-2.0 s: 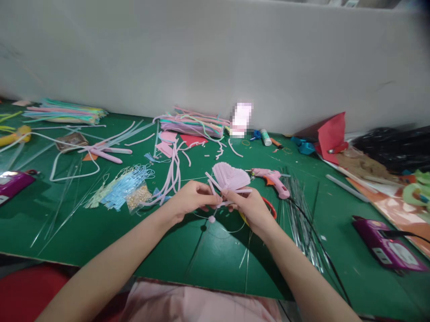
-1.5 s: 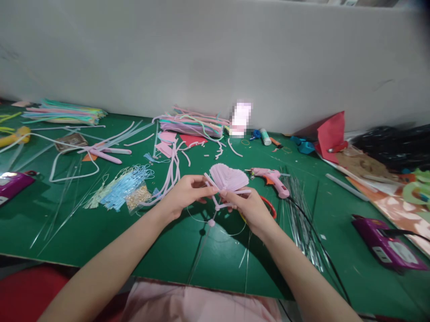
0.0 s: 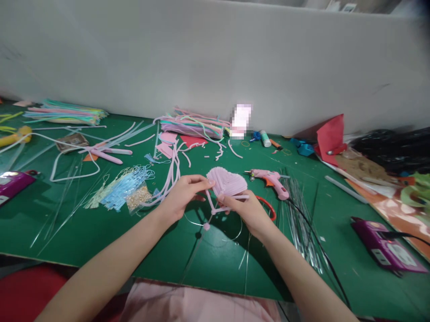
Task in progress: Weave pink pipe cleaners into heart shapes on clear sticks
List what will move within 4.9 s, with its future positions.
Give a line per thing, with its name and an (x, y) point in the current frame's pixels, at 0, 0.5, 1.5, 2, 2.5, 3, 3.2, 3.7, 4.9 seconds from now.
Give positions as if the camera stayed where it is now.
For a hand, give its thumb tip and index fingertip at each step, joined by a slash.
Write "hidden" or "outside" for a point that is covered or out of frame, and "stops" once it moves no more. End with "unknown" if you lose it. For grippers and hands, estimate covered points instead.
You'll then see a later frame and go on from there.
pink pipe cleaner heart on clear stick: (225, 185) (218, 179) (214, 175) stops
pink hot glue gun: (271, 179) (271, 179) (271, 176) (274, 171) (269, 164) (264, 166) stops
left hand: (217, 184)/(212, 189) (213, 175)/(207, 183) (217, 184)/(213, 189) stops
right hand: (217, 197)/(219, 203) (224, 188)/(221, 191) (263, 182)/(283, 185) (272, 178)/(285, 178) (264, 174)/(273, 183) (261, 177)/(272, 187) stops

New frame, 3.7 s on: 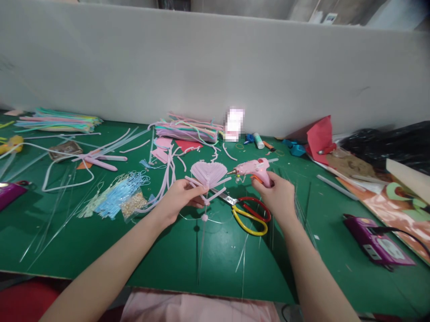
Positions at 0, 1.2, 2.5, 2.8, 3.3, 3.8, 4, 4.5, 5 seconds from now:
pink pipe cleaner heart on clear stick: (208, 177) (208, 178) (224, 188) (233, 195) (233, 195) (222, 186) (214, 179) (214, 179) (217, 182)
pink hot glue gun: (256, 169) (256, 169) (247, 173) (235, 175) (234, 176) (251, 170) (256, 176) (260, 178) (260, 178)
left hand: (211, 188)/(207, 192) (211, 188)/(207, 193) (221, 202)/(217, 204) (231, 212)/(227, 213) (232, 212)/(227, 213) (223, 198)/(218, 202) (216, 190)/(212, 194) (217, 190)/(213, 195) (219, 193)/(215, 198)
right hand: (255, 179)/(266, 188) (255, 180)/(265, 189) (247, 184)/(250, 189) (239, 195)/(237, 197) (239, 197)/(233, 198) (247, 181)/(252, 187) (252, 183)/(260, 186) (242, 178)/(240, 180) (236, 181)/(236, 185)

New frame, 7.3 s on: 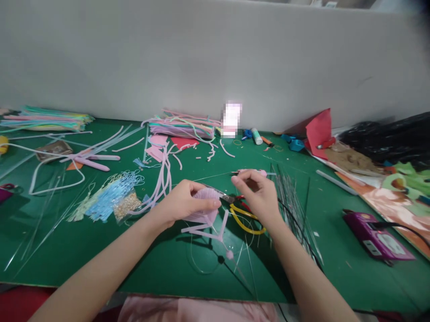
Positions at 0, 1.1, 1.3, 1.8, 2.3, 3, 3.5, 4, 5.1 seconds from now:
pink pipe cleaner heart on clear stick: (208, 207) (204, 206) (204, 206) (201, 206) (202, 206) (207, 183) (216, 177) (220, 183) (209, 190)
left hand: (224, 207)/(212, 208) (218, 196)/(210, 203) (214, 194)/(209, 202) (214, 195)/(212, 202) (216, 196)/(212, 203) (209, 182)/(198, 182) (207, 187)/(209, 178) (207, 187)/(208, 179) (196, 181)/(191, 185)
right hand: (233, 179)/(233, 185) (223, 200)/(215, 194) (221, 200)/(215, 191) (218, 202)/(211, 194) (217, 200)/(213, 195) (216, 192)/(215, 197) (205, 198)/(200, 193) (218, 180)/(230, 165) (196, 189)/(199, 188)

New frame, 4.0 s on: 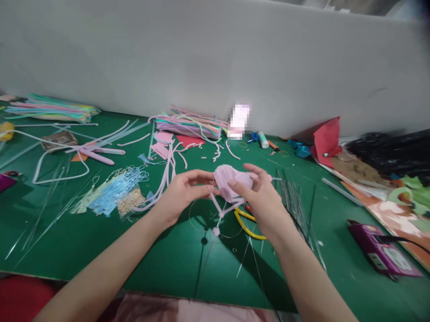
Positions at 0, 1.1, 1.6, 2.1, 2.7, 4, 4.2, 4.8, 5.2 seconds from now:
pink pipe cleaner heart on clear stick: (230, 184) (218, 191) (211, 190) (212, 195) (213, 198) (219, 203) stops
left hand: (217, 188)/(218, 179) (205, 181)/(199, 184) (199, 180)/(194, 183) (199, 181)/(198, 183) (200, 185)/(201, 184) (207, 197)/(206, 199) (205, 197)/(205, 198) (209, 196)/(203, 196) (210, 197)/(205, 199)
right hand: (228, 181)/(240, 166) (205, 188)/(207, 188) (197, 181)/(200, 187) (197, 186)/(199, 192) (197, 190)/(200, 196) (202, 184)/(212, 194) (201, 186)/(210, 194) (201, 188)/(204, 193) (204, 183)/(207, 192)

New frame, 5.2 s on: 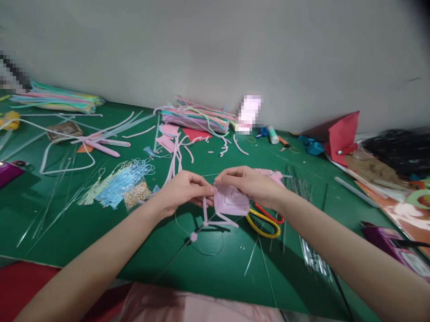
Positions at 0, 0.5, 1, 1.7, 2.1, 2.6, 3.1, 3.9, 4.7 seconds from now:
pink pipe cleaner heart on clear stick: (230, 202) (230, 209) (231, 214) (232, 217) (232, 221) (232, 218) (234, 227) (232, 209) (234, 213)
left hand: (221, 194)/(215, 195) (222, 196)/(216, 197) (226, 200)/(219, 200) (225, 202)/(219, 203) (229, 207)/(221, 206) (228, 203)/(221, 204) (226, 210)/(223, 209) (223, 196)/(220, 193) (220, 195)/(224, 197)
right hand: (215, 179)/(217, 187) (218, 189)/(219, 193) (220, 195)/(220, 197) (220, 194)/(222, 199) (221, 199)/(227, 202) (222, 189)/(225, 197) (224, 205)/(228, 205) (224, 195)/(223, 199) (223, 198)/(223, 202)

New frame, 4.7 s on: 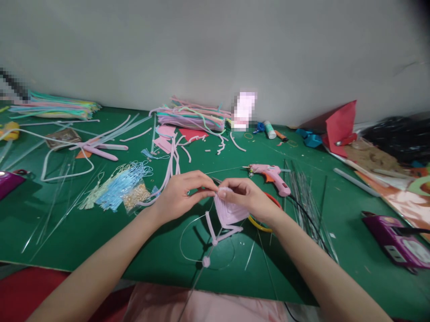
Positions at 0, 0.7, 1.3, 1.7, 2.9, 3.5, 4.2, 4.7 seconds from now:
pink pipe cleaner heart on clear stick: (229, 209) (231, 206) (229, 207) (228, 207) (228, 205) (232, 215) (233, 224) (232, 225)
left hand: (214, 192)/(219, 193) (216, 184)/(214, 187) (211, 192)/(204, 198) (211, 189)/(206, 196) (220, 195)/(216, 199) (223, 204)/(217, 208) (230, 213)/(222, 211) (227, 213)/(222, 213)

